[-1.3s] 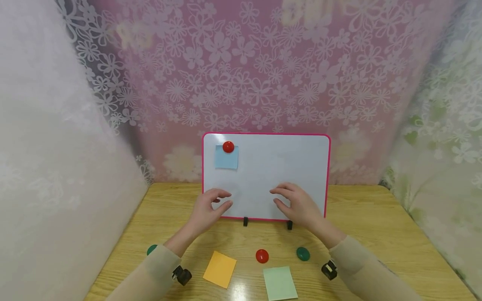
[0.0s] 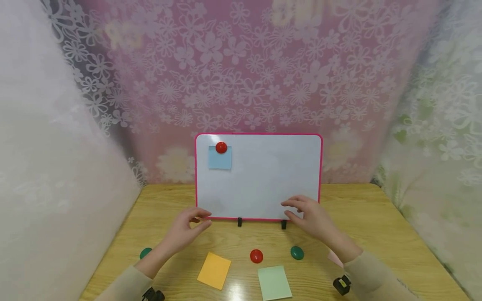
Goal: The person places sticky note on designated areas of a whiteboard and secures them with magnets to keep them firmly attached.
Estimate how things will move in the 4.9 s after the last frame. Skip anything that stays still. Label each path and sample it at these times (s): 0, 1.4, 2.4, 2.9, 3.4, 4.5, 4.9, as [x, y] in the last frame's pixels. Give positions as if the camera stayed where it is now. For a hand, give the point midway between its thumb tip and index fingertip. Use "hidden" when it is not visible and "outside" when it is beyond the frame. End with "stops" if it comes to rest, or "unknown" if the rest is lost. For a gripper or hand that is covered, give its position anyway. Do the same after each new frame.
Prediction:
pink sticky note: [335, 259] [335, 259] [335, 259] [335, 259] [335, 259] [346, 258] [346, 258]
left hand: [218, 219] [189, 233] [169, 245] [163, 249] [162, 250] [159, 253] [159, 253]
right hand: [288, 209] [314, 228] [332, 239] [347, 245] [352, 250] [355, 254] [354, 254]

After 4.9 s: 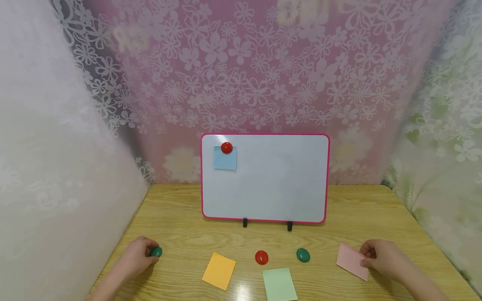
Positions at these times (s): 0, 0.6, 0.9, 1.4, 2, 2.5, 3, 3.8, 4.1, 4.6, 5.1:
right hand: [363, 258] [363, 257] [363, 257] [363, 258] [363, 256] [363, 254] [360, 252] [358, 249] [357, 248] [357, 246] [356, 243]

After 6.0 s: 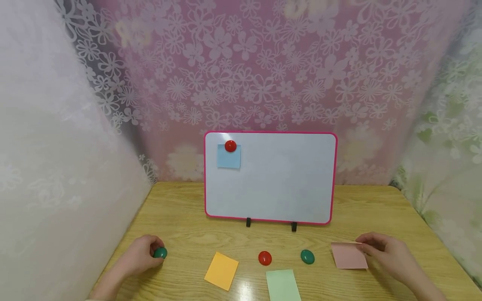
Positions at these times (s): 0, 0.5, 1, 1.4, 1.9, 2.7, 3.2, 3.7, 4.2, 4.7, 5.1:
round green magnet: [160, 253] [162, 251] [164, 248] [171, 243] [179, 238] [189, 237] [199, 234] [212, 230] [221, 223] [232, 214] [239, 208]
pink sticky note: [349, 256] [348, 256] [344, 248] [338, 246] [332, 242] [325, 238] [316, 233] [308, 232] [303, 228] [298, 221] [295, 217]
left hand: [170, 254] [171, 253] [174, 248] [180, 243] [188, 238] [198, 238] [207, 235] [221, 231] [229, 225] [240, 216] [247, 211]
right hand: [360, 243] [360, 243] [355, 235] [351, 233] [346, 228] [338, 225] [330, 220] [322, 221] [318, 216] [313, 211] [311, 207]

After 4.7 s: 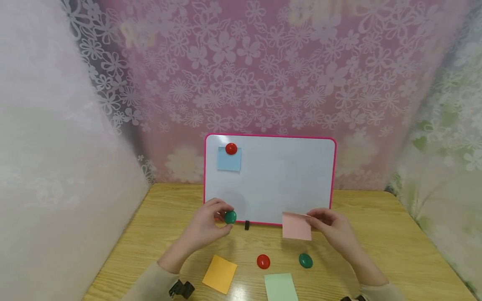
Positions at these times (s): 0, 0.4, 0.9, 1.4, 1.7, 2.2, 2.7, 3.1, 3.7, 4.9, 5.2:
round green magnet: [230, 217] [238, 212] [241, 209] [243, 209] [243, 207] [246, 202] [252, 189] [257, 179] [257, 168] [263, 157] [263, 156]
pink sticky note: [297, 227] [294, 223] [287, 210] [282, 203] [279, 198] [275, 192] [271, 186] [270, 180] [268, 171] [270, 165] [270, 165]
left hand: [239, 220] [246, 215] [249, 212] [251, 211] [252, 210] [254, 205] [260, 191] [264, 181] [265, 170] [271, 157] [271, 156]
right hand: [312, 217] [310, 213] [303, 202] [298, 194] [295, 190] [291, 184] [286, 178] [284, 171] [282, 163] [279, 153] [279, 154]

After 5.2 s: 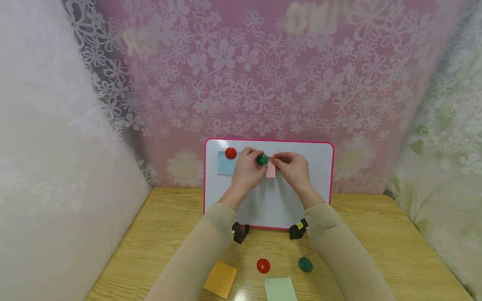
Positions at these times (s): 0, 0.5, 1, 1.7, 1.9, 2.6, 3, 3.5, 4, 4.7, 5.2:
right hand: [278, 157] [277, 157] [277, 157] [277, 157] [278, 156] [280, 156] [281, 156] [283, 157] [284, 158] [285, 161] [286, 165]

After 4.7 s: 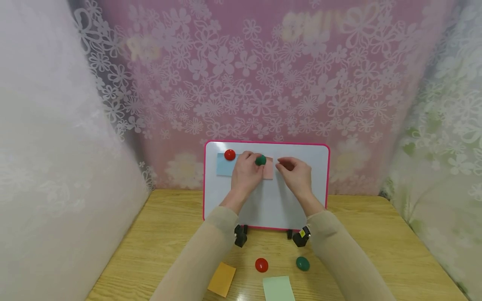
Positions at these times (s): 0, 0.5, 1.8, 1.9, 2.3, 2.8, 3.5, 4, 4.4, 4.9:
left hand: [267, 161] [269, 164] [262, 172] [262, 173] [262, 175] [262, 179] [260, 188] [262, 205] [265, 228] [261, 250]
right hand: [282, 162] [284, 166] [282, 178] [282, 179] [282, 181] [281, 186] [281, 197] [285, 211] [288, 229] [291, 259]

